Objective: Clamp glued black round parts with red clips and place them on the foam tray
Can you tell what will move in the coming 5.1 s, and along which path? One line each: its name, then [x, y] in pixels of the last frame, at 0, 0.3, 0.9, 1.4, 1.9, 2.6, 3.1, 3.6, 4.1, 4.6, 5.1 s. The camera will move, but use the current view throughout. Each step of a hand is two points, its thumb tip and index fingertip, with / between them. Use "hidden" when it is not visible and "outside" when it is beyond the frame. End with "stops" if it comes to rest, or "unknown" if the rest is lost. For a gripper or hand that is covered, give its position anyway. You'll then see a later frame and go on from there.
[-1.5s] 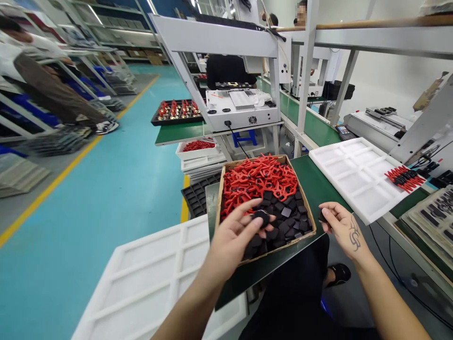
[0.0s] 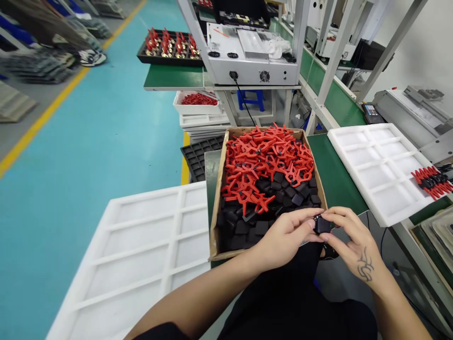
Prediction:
black round part: [321, 225] [320, 225] [317, 226] [313, 224] [314, 220] [319, 220] [319, 221] [324, 229] [357, 221] [360, 220] [377, 228]
black square pad: [323, 225] [322, 224] [319, 229] [314, 227] [315, 223] [318, 223] [320, 223] [325, 232] [358, 222] [361, 222] [378, 228]
red spring clip: hidden hidden hidden [301, 178] [329, 192] [337, 224] [334, 227] [340, 235] [374, 229] [377, 229] [395, 236]
left hand: [325, 222]/[331, 212] [324, 222]/[331, 212] [328, 233]/[326, 216] [325, 231]/[323, 214] [322, 226]/[322, 210] [324, 226]/[326, 210] [326, 228]/[327, 212] [327, 233]/[333, 216] [290, 170]/[290, 175] [298, 171]/[303, 174] [298, 177]/[301, 179]
right hand: [325, 233]/[321, 218] [324, 233]/[320, 219] [333, 208]/[325, 200] [305, 181]/[304, 184] [332, 198]/[331, 204] [340, 230]/[334, 234] [338, 231]/[332, 236] [347, 238]/[345, 231] [384, 233]/[379, 232] [389, 233]/[383, 233] [410, 240]/[398, 238]

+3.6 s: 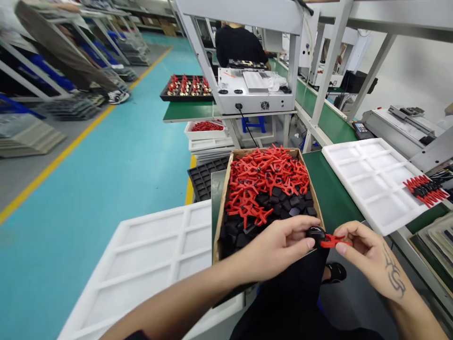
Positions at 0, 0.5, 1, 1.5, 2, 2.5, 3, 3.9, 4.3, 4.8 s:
black round part: [316, 236] [345, 227] [347, 226] [360, 231] [365, 233] [370, 236] [371, 243] [365, 249] stops
black square pad: [316, 238] [347, 229] [350, 228] [365, 232] [369, 235] [376, 238] [377, 248] [371, 253] stops
red spring clip: [331, 242] [359, 232] [361, 232] [373, 237] [378, 239] [383, 243] [386, 253] [379, 257] [377, 259] [375, 259]
red spring clip: hidden hidden hidden hidden [300, 185] [301, 183] [322, 227] [326, 236] stops
left hand: [316, 238]/[323, 223] [286, 185]/[286, 189] [294, 185]/[299, 188] [294, 191]/[298, 193] [307, 197]/[305, 197] [317, 188]/[310, 191] [355, 246]/[344, 226] [358, 252]/[346, 234] [359, 256]/[348, 236] [356, 256]/[350, 235]
right hand: [337, 243]/[336, 238] [371, 237]/[368, 237] [375, 237]/[372, 238] [392, 241]/[384, 242] [398, 245]/[389, 246] [405, 249]/[395, 250] [408, 260]/[401, 261] [399, 264]/[391, 264] [396, 264]/[389, 265] [391, 267]/[388, 264]

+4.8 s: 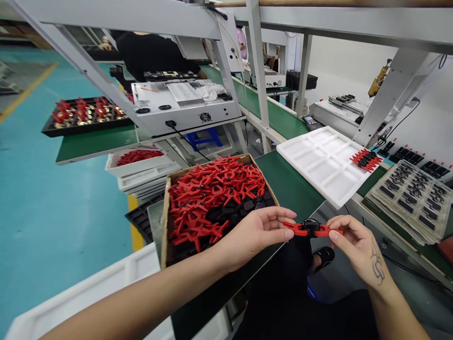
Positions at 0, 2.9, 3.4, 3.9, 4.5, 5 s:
black round part: [311, 228] [356, 166] stops
red spring clip: [326, 231] [364, 171] stops
red spring clip: [296, 230] [348, 162] stops
black round part: hidden hidden [415, 189] outside hidden hidden
left hand: [296, 235]/[295, 219] [396, 226]/[398, 223] [438, 195]/[433, 186] outside unknown
right hand: [330, 233]/[331, 231] [382, 274]/[371, 275] unknown

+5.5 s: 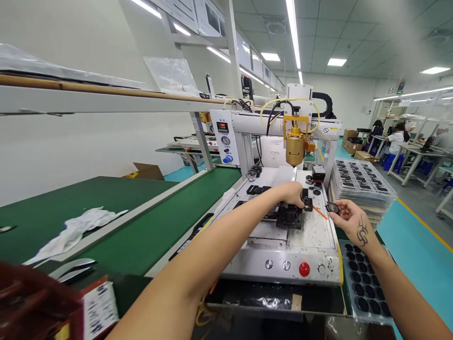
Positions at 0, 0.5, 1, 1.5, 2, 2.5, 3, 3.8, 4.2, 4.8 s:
black round part: [333, 208] [297, 201] [290, 203] [273, 210] [273, 210] [273, 210] [273, 210] [273, 210] [273, 210] hidden
black round part: [289, 196] [275, 193] [247, 222] [229, 293] [254, 339] outside outside [284, 312] [246, 334] outside
black round cover disc: hidden hidden hidden hidden hidden hidden hidden [318, 313] [289, 313] outside
right hand: [329, 213]/[333, 207] [300, 206]/[301, 201] [299, 203]/[300, 204] [326, 246]/[330, 245] [305, 316]/[298, 312] [295, 320]/[291, 305] outside [322, 312]/[320, 309] [288, 316]/[291, 308] outside

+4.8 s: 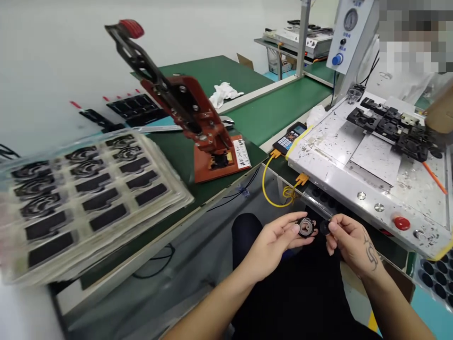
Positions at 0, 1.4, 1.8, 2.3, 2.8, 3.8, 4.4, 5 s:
black round part: [305, 227] [299, 233] [300, 234] [300, 231] [297, 225] [287, 226] outside hidden
black round cover disc: [325, 227] [300, 233] [301, 233] [301, 230] [298, 224] [287, 224] outside hidden
left hand: [301, 224]/[307, 214] [295, 235]/[303, 218] [296, 234]/[305, 218] [300, 239]/[305, 220] [293, 233]/[291, 204] [286, 229]/[283, 230] outside unknown
right hand: [328, 223]/[330, 231] [306, 231]/[310, 238] [307, 231]/[311, 239] [305, 230]/[310, 239] [301, 228]/[301, 228] [290, 228]/[290, 226] outside unknown

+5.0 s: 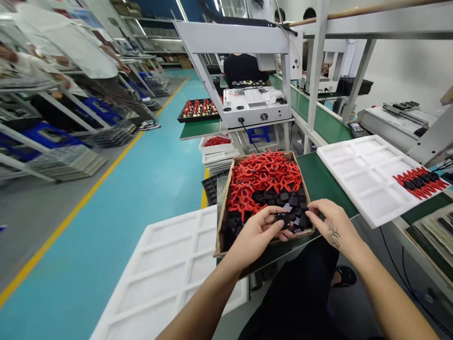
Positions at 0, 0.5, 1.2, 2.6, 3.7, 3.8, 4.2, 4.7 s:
black round part: [282, 220] [271, 212] [272, 216] [265, 215] stops
black round cover disc: [282, 219] [271, 212] [272, 215] [265, 214] stops
black square pad: hidden [292, 200] [274, 215] [266, 216] stops
red spring clip: hidden hidden hidden [274, 187] [278, 208] [279, 210] [286, 205] [284, 213]
left hand: [291, 221]/[289, 215] [272, 210]/[278, 205] [271, 215]/[280, 204] [270, 216]/[273, 208] stops
right hand: [310, 213]/[306, 213] [291, 204]/[288, 200] [281, 222]/[271, 213] [274, 188]/[277, 192] [283, 224]/[276, 204] [283, 225]/[276, 203] [293, 212]/[282, 199] [292, 211]/[283, 210]

